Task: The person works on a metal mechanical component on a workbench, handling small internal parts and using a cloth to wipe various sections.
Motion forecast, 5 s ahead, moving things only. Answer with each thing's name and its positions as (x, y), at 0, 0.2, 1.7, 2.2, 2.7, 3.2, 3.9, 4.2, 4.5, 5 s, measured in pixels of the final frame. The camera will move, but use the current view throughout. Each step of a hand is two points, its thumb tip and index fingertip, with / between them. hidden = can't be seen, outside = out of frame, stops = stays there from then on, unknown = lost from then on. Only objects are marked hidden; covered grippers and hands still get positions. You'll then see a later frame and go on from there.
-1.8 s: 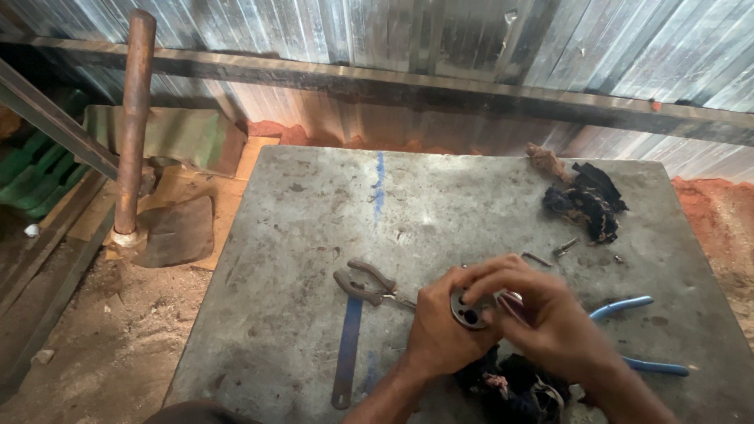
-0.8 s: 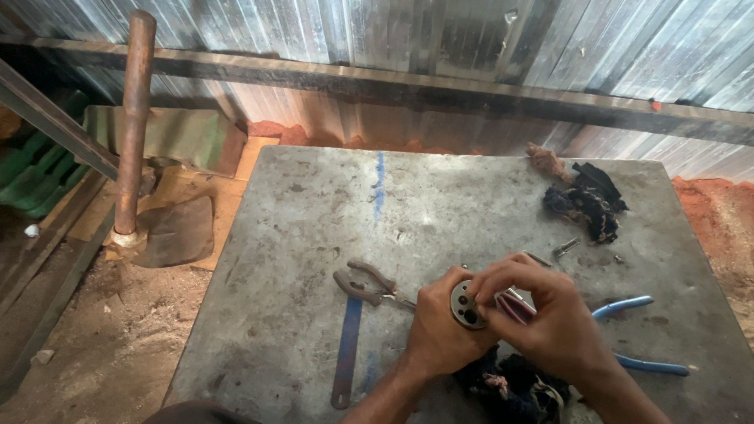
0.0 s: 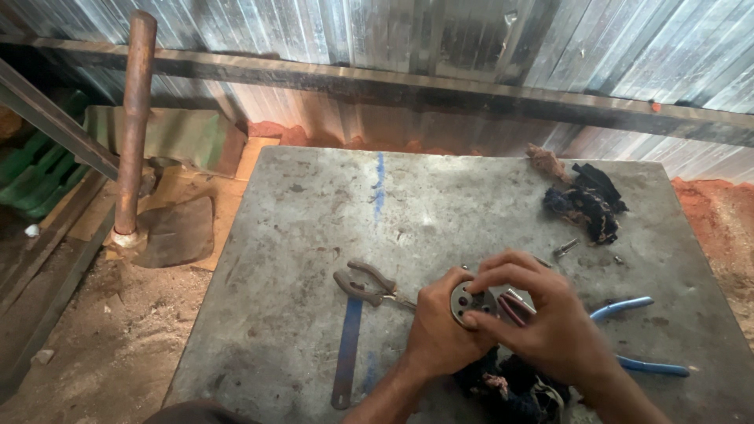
left hand: (504, 318)/(481, 289) (504, 317)/(482, 289) (499, 319)/(483, 290) (498, 317)/(482, 289) (499, 322)/(481, 291) (497, 321)/(481, 285) (506, 313)/(486, 282) (503, 313)/(483, 288) (503, 315)/(482, 290) (500, 318)/(486, 270)
right hand: (478, 316)/(474, 301) (477, 316)/(480, 303) (483, 314)/(480, 303) (487, 314)/(485, 304) (485, 307)/(481, 298) (480, 294)/(476, 285) (469, 299)/(472, 287) (464, 299)/(473, 288) (464, 295)/(470, 272) (453, 305)/(467, 285)

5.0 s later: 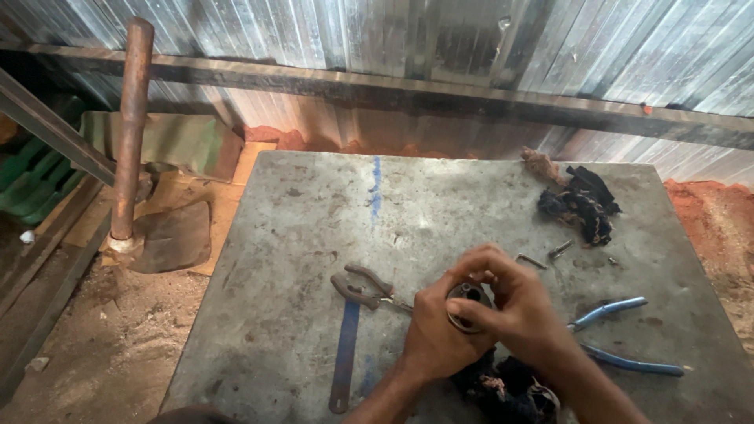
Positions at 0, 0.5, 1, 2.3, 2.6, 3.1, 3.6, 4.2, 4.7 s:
left hand: (497, 318)/(483, 270) (494, 323)/(488, 274) (495, 323)/(483, 286) (500, 324)/(492, 276) (501, 324)/(488, 287) (496, 325)/(487, 287) (498, 325)/(484, 291) (495, 326)/(487, 274) (495, 326)/(484, 294)
right hand: (451, 305)/(464, 285) (470, 310)/(457, 281) (462, 310)/(455, 298) (458, 306)/(471, 293) (454, 301)/(465, 291) (464, 308)/(468, 294) (458, 312)/(452, 298) (463, 306)/(471, 297) (462, 310)/(454, 298)

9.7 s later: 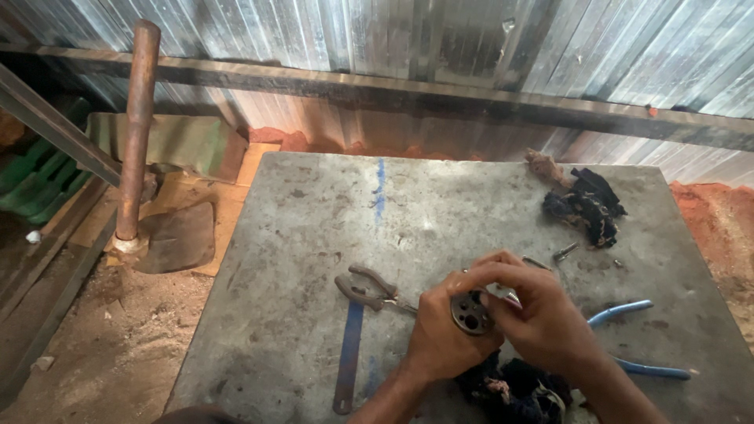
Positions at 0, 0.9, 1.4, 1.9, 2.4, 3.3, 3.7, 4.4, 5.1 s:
right hand: (471, 303)/(460, 293) (466, 311)/(465, 289) (470, 301)/(466, 290) (466, 303)/(468, 278) (477, 300)/(466, 286) (471, 301)/(475, 295) (474, 301)/(475, 295) (476, 303)/(476, 299) (470, 304)/(470, 290)

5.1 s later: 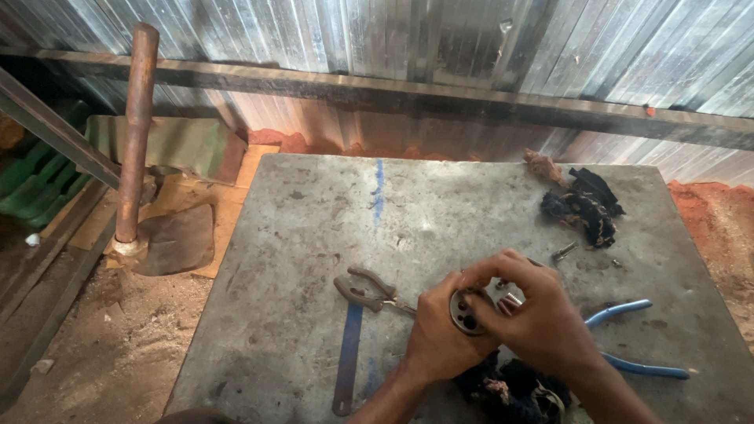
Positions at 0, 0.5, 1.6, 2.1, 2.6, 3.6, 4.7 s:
left hand: (506, 323)/(486, 284) (504, 317)/(481, 293) stops
right hand: (468, 303)/(468, 289) (474, 300)/(466, 292) (490, 331)/(484, 318) (486, 336)/(494, 329) (491, 338)/(494, 330) (485, 346)/(474, 329) (487, 344)/(480, 330)

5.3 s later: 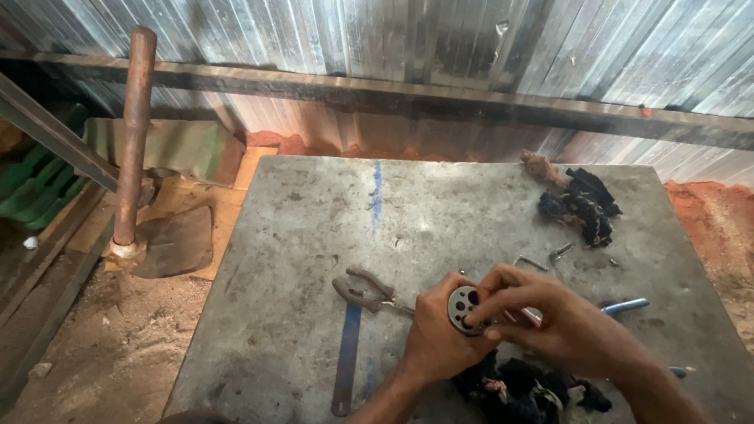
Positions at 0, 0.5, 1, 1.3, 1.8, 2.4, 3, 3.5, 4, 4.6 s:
right hand: (484, 348)/(468, 325) (475, 344)/(484, 326) (485, 335)/(488, 326) (475, 341)/(485, 328) (483, 353)/(469, 323) (469, 346)/(488, 327) (473, 343)/(487, 327) (477, 346)/(481, 322) (476, 341)/(481, 331) (476, 343)/(466, 327)

